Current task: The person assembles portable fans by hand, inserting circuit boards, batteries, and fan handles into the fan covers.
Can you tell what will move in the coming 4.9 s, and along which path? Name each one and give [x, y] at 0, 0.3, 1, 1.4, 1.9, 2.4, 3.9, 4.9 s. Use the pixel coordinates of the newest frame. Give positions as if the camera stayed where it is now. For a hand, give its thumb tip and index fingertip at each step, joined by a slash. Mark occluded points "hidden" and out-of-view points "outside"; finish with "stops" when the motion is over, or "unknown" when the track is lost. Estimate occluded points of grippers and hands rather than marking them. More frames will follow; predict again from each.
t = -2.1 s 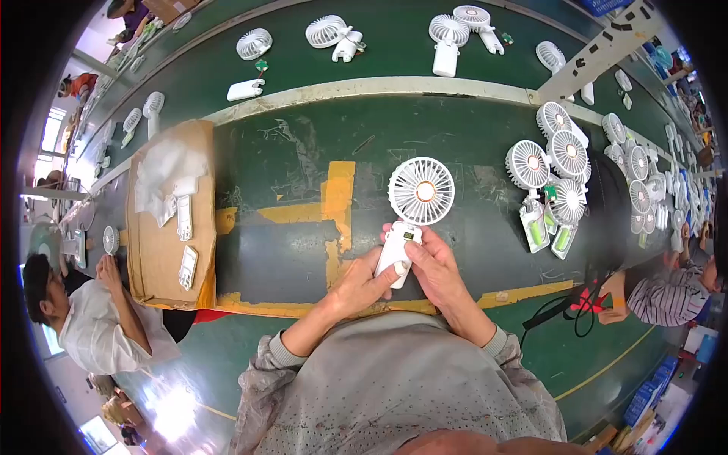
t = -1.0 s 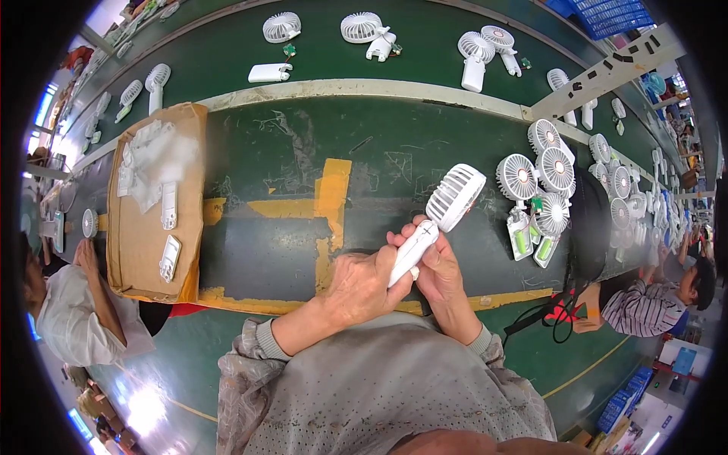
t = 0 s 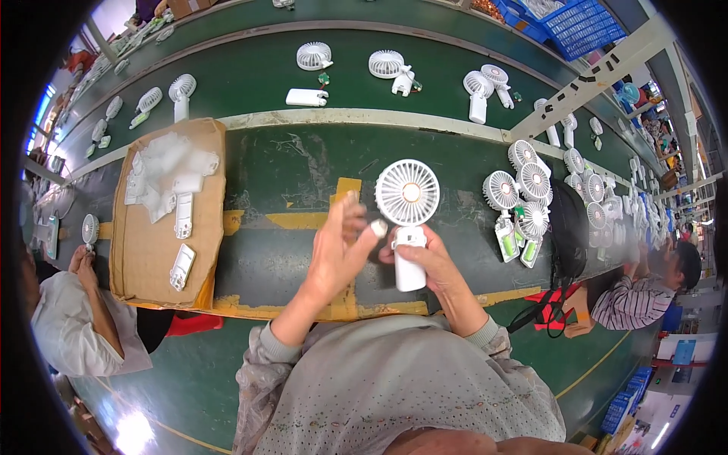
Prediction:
white handheld fan (first): [408, 217] [383, 222] [382, 220] [401, 205] [409, 202] [415, 203] stops
white handle cover (first): [411, 258] [391, 261] [389, 258] [387, 246] [382, 242] [382, 241] [323, 205] [379, 235]
left hand: [379, 232]/[357, 202] [388, 197]/[374, 181] [390, 200]/[372, 178] [394, 270]/[374, 233] [389, 263]/[368, 230] [390, 261]/[370, 229] [384, 263]/[387, 252] [380, 255]/[357, 226]
right hand: [398, 249]/[394, 230] [374, 243]/[374, 236] [374, 234]/[377, 233] [396, 216]/[384, 223] [406, 216]/[381, 220] [404, 216]/[383, 217] [398, 225]/[384, 225] [403, 235]/[388, 223]

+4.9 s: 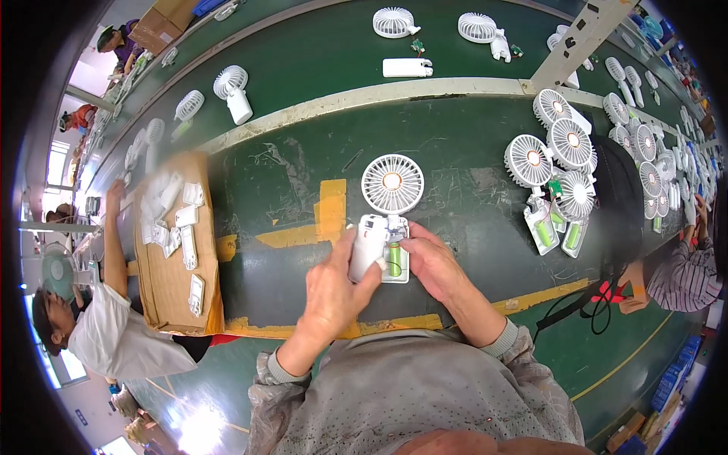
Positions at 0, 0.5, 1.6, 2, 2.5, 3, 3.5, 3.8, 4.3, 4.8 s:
white handheld fan (first): [392, 209] [389, 208] [386, 210] [416, 213] [419, 202] [357, 39] [395, 27] stops
white handle cover (first): [367, 247] [386, 249] [386, 246] [401, 254] [406, 245] [350, 54] [386, 44] stops
white handheld fan (second): [188, 111] [188, 111] [188, 111] [188, 111] [188, 111] [188, 111] [239, 65] [229, 63] [202, 36] [392, 192]
left hand: [376, 267]/[349, 233] [390, 271]/[365, 234] [394, 275]/[372, 242] [405, 278]/[394, 267] [409, 263]/[404, 258] [356, 70]/[342, 53] [257, 80]/[224, 72] [249, 70]/[229, 71] [287, 69]/[317, 66] [364, 166]/[387, 154]
right hand: [403, 238]/[387, 223] [400, 252]/[382, 223] [384, 243]/[379, 226] [411, 249]/[401, 219] [412, 233]/[405, 210] [545, 255]/[452, 218] [359, 234]/[260, 298] [529, 198]/[354, 177] [425, 183]/[444, 134] [414, 268]/[407, 246]

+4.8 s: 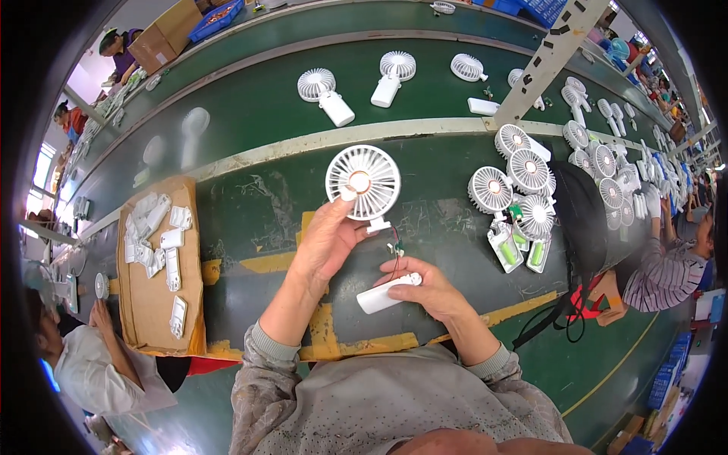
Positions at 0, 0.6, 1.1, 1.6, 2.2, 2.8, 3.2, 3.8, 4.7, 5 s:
white handheld fan (second): [371, 214] [367, 261] [380, 277] [374, 271] [377, 259] [381, 261] [381, 261] [379, 260] stops
left hand: [346, 195]/[365, 187] [319, 238]/[357, 220] [359, 266]/[366, 246] [353, 261]/[371, 253] [375, 292]/[374, 277] [363, 282]/[365, 280] [365, 282]/[367, 280] [365, 282]/[367, 280] [365, 299]/[379, 276] [368, 304]/[380, 279]
right hand: [390, 289]/[382, 271] [411, 273]/[388, 276] [390, 296]/[380, 289] [382, 289]/[374, 288] [388, 276]/[378, 278] [401, 260]/[377, 271] [398, 264]/[380, 270] [394, 270]/[379, 273] [387, 286]/[376, 274] [383, 293]/[375, 275]

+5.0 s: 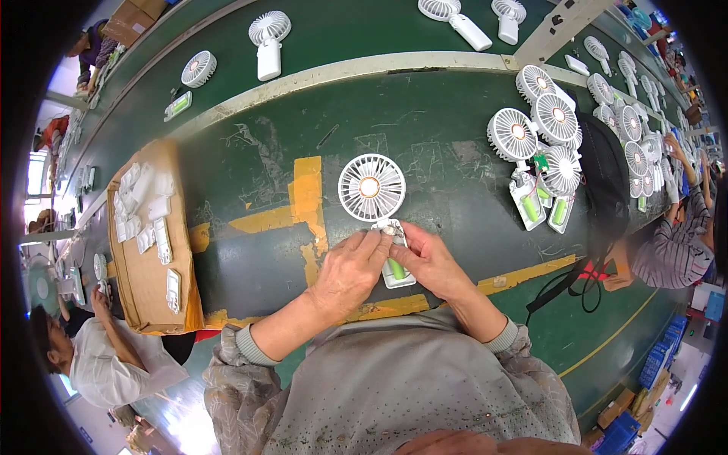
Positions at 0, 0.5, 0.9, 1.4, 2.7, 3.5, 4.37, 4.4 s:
left hand: [373, 263]/[386, 235] [375, 256]/[388, 229] [371, 243]/[383, 225] [391, 263]/[400, 250] [411, 270]/[405, 262] [380, 257]/[369, 250] [173, 236]/[162, 237] [169, 237]/[159, 235]
right hand: [390, 250]/[381, 229] [404, 232]/[385, 222] [402, 235]/[389, 227] [389, 219]/[382, 229] [387, 221]/[379, 227] [390, 236]/[379, 228] [399, 248]/[390, 228] [394, 247]/[383, 228]

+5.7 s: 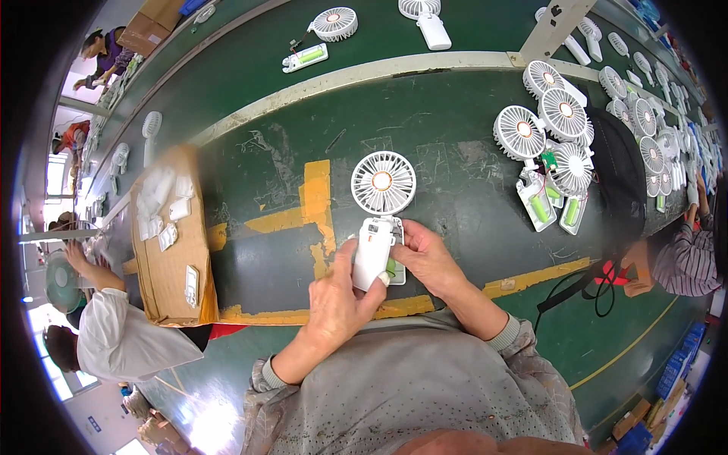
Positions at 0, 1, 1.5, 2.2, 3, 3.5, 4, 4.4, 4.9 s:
white handheld fan (second): [384, 209] [380, 215] [376, 220] [381, 214] [376, 188] [245, 40] [274, 31] stops
white handle cover (second): [372, 253] [384, 257] [383, 259] [379, 257] [362, 231] [245, 56] [272, 50] stops
white handheld fan (third): [324, 34] [324, 34] [324, 34] [324, 34] [324, 34] [324, 34] [389, 15] [341, 152] [337, 214]
left hand: [378, 281]/[351, 245] [392, 287]/[358, 245] [394, 293]/[361, 247] [396, 277]/[388, 264] [380, 242]/[385, 238] [274, 78]/[255, 67] [287, 78]/[267, 69] [336, 140]/[312, 110] [326, 206]/[309, 179]
right hand: [387, 246]/[379, 227] [400, 263]/[376, 227] [392, 267]/[381, 226] [399, 245]/[382, 221] [387, 223]/[383, 200] [408, 62]/[409, 43] [395, 54]/[393, 43] [399, 225]/[388, 189] [399, 257]/[407, 236]

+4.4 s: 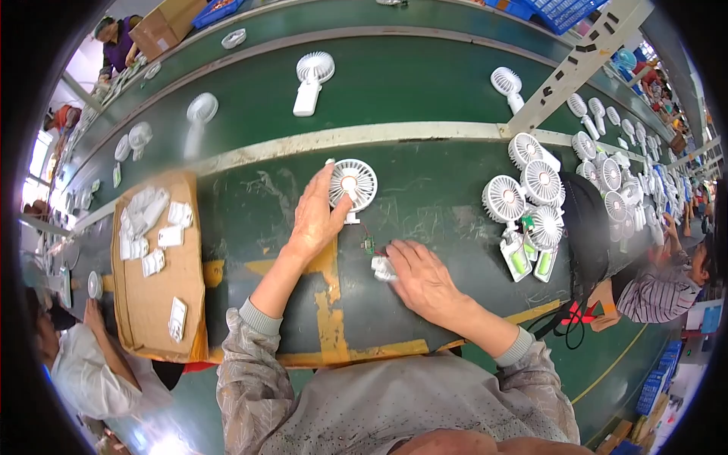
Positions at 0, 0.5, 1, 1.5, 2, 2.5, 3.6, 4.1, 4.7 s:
white handheld fan (third): [362, 210] [356, 281] [367, 321] [382, 305] [389, 292] [389, 277] stops
left hand: [345, 195]/[324, 163] [336, 257]/[318, 230] [329, 287]/[324, 247] [364, 270]/[347, 237] [362, 272]/[348, 237] [384, 290]/[386, 279] [367, 298]/[367, 296] [367, 300]/[369, 294] [376, 313]/[385, 290]
right hand: [400, 278]/[394, 246] [396, 306]/[403, 288] [405, 276]/[388, 290] [391, 305]/[381, 302] [390, 293]/[383, 295] [392, 285]/[384, 288] [399, 279]/[381, 283] [396, 284]/[380, 286] [388, 303]/[378, 289]

